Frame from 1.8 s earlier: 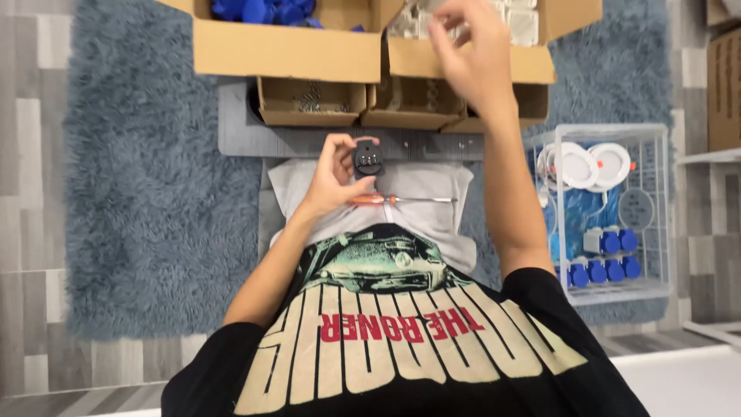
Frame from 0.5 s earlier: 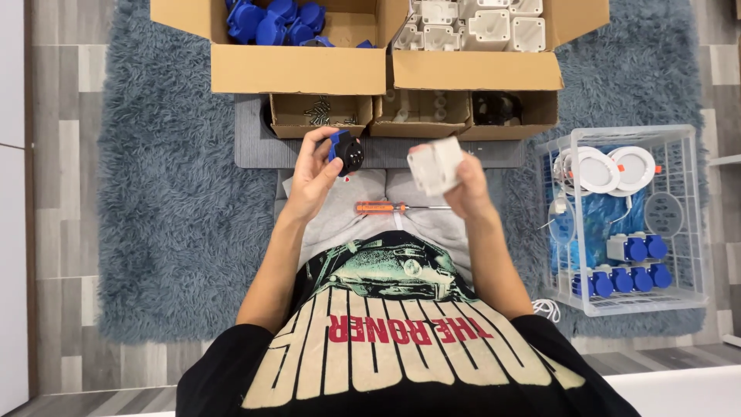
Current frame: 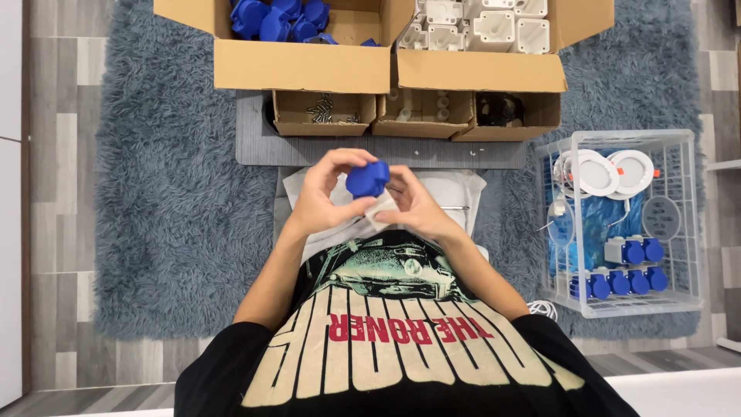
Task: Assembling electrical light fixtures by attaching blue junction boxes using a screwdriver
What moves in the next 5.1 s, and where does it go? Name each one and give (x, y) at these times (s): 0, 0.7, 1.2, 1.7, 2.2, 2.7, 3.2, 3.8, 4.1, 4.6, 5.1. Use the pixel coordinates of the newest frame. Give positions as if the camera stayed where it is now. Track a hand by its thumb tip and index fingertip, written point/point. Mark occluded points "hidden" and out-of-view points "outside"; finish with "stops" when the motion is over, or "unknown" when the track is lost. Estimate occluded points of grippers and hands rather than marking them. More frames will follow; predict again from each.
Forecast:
blue socket cover with black back: (367, 180) (393, 205) (392, 200) (388, 195) (374, 195) (350, 192) (342, 192) stops
white plastic junction box housing: (381, 208) (386, 210) (390, 203) (391, 198) (380, 190) (364, 184) (357, 185) stops
small white threaded cap: hidden hidden hidden hidden hidden hidden hidden hidden (414, 134) (378, 177) (374, 184)
left hand: (380, 208)/(365, 164) (395, 223)/(392, 198) (396, 222)/(393, 194) (397, 210)/(394, 190) (390, 206)/(374, 165) (371, 198)/(362, 170) (361, 193)/(355, 176) (356, 182)/(352, 168) (353, 179)/(351, 167) (353, 178)/(351, 167) (361, 185)/(353, 168)
right hand: (372, 221)/(378, 172) (379, 226)/(383, 185) (380, 222)/(386, 184) (378, 211)/(387, 175) (368, 201)/(374, 173) (395, 151)/(397, 117) (398, 96)/(406, 107) (403, 115)/(400, 107) (411, 139)/(402, 125) (376, 182)/(376, 170) (380, 194)/(375, 184)

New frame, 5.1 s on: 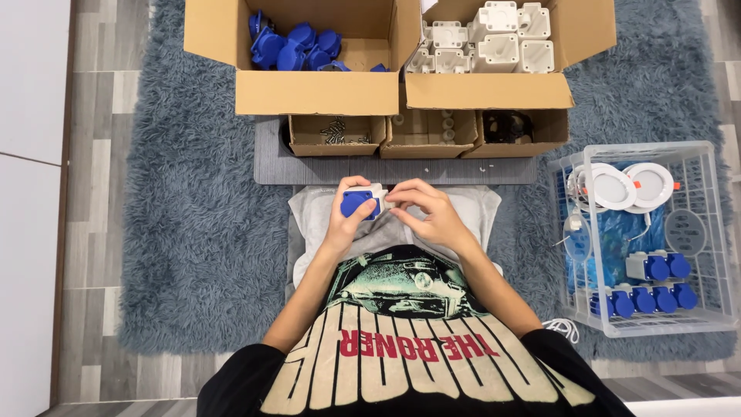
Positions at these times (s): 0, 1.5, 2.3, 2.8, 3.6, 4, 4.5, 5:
blue socket cover with black back: (358, 204) (393, 237) (375, 208) (380, 191) (381, 181) (376, 177) stops
white plastic junction box housing: (372, 197) (389, 218) (383, 199) (380, 186) (380, 190) (374, 187) stops
orange-handled screwdriver: (394, 196) (394, 196) hidden hidden (421, 239) (431, 213) (417, 138) (376, 130)
left hand: (375, 200)/(367, 185) (406, 238)/(400, 212) (397, 217)/(386, 191) (396, 204)/(384, 171) (396, 196)/(384, 163) (394, 190)/(376, 159) (385, 195)/(387, 169) (395, 190)/(382, 162)
right hand: (393, 209)/(387, 199) (400, 193)/(389, 223) (394, 221)/(384, 207) (383, 207)/(384, 201) (404, 240)/(393, 214) (425, 229)/(421, 210) (450, 144)/(483, 121) (391, 134)/(405, 116)

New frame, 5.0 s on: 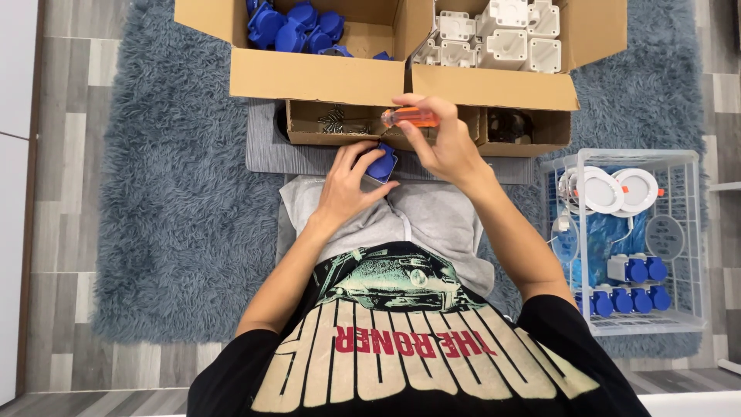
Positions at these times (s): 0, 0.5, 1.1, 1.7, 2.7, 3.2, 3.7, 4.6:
orange-handled screwdriver: (396, 118) (419, 113) (443, 114) (449, 112) (457, 118) (456, 119) (462, 121) (465, 131)
small dark metal screw: hidden hidden (342, 126) (343, 123) (348, 129) (350, 132) (351, 135) (380, 166)
left hand: (396, 181)/(385, 151) (366, 159)/(361, 145) (343, 131)/(346, 116) (338, 123)/(343, 105) (349, 134)/(350, 117) (348, 137)/(346, 127) (350, 144)/(345, 135) (382, 172)/(379, 165)
right hand: (401, 123)/(419, 106) (440, 110)/(466, 83) (485, 108)/(518, 87) (496, 106)/(528, 84) (507, 110)/(542, 93) (507, 110)/(541, 92) (520, 113)/(552, 92) (491, 123)/(543, 73)

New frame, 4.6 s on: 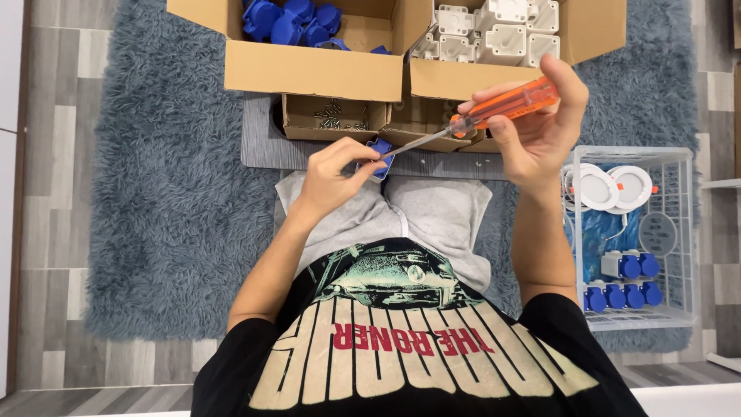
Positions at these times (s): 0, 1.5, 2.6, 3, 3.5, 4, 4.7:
orange-handled screwdriver: (465, 123) (436, 108) (422, 102) (417, 108) stops
small dark metal screw: (377, 159) (385, 148) (392, 154) stops
left hand: (380, 165)/(377, 158) (384, 181)/(377, 155) stops
right hand: (492, 115)/(546, 64) (451, 99)/(476, 59) (399, 99)/(421, 40) (418, 120)/(415, 57) (429, 117)/(410, 57) (392, 105)/(414, 53) (393, 101)/(410, 55)

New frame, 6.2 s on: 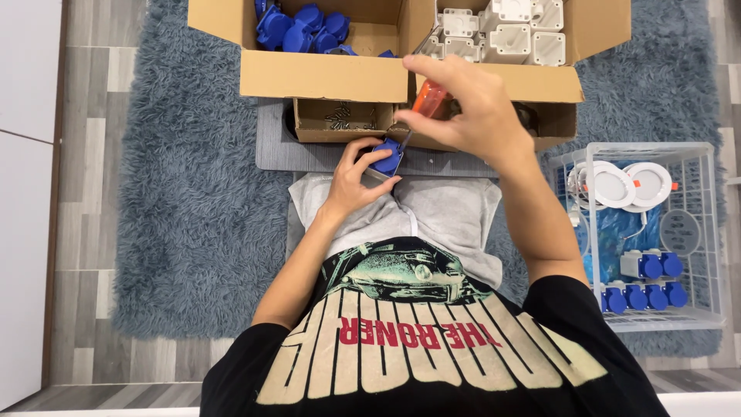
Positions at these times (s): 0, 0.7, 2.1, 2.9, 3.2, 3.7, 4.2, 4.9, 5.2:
orange-handled screwdriver: (419, 112) (418, 113) (419, 124) (440, 105) (414, 104) (418, 109) (445, 116) (463, 141) (467, 147)
small dark metal screw: hidden hidden hidden hidden hidden hidden (362, 119) (362, 151) (366, 157)
left hand: (395, 178)/(389, 152) (395, 179)/(389, 152) (396, 177)/(389, 153) (392, 180)/(388, 152) (390, 180)/(387, 151) (403, 180)/(387, 156) (362, 145)/(348, 123) (364, 157)/(361, 145) (370, 161)/(366, 156)
right hand: (401, 110)/(410, 60) (412, 122)/(409, 71) (417, 131)/(409, 89) (453, 101)/(488, 67) (420, 111)/(441, 81) (424, 111)/(444, 86) (468, 118)/(504, 95) (498, 140)/(537, 119) (498, 147)/(536, 125)

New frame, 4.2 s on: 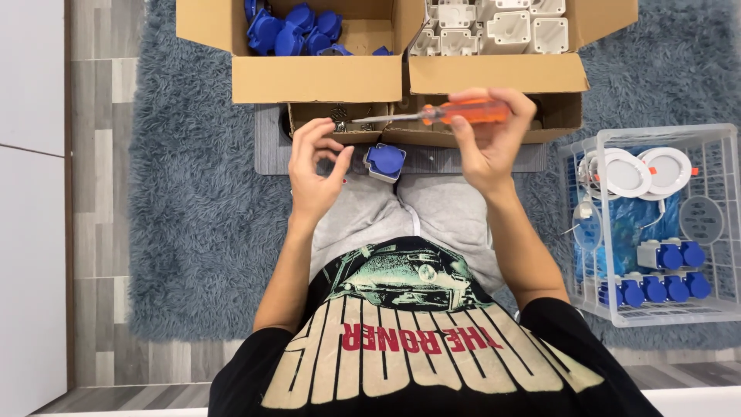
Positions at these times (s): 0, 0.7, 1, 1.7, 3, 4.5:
orange-handled screwdriver: (431, 115) (450, 140) (455, 146) (448, 137) (421, 124) (416, 133)
small dark metal screw: (345, 122) (352, 152) (356, 159) (382, 173) (385, 161) (386, 162)
left hand: (350, 146)/(335, 124) (354, 158)/(350, 146) (359, 162)/(356, 158) (393, 197)/(386, 177) (400, 189)/(389, 164) (403, 188)/(393, 164)
right hand: (455, 115)/(491, 91) (486, 138)/(526, 114) (487, 145)/(525, 121) (469, 127)/(501, 89) (403, 120)/(423, 71) (397, 125)/(408, 85)

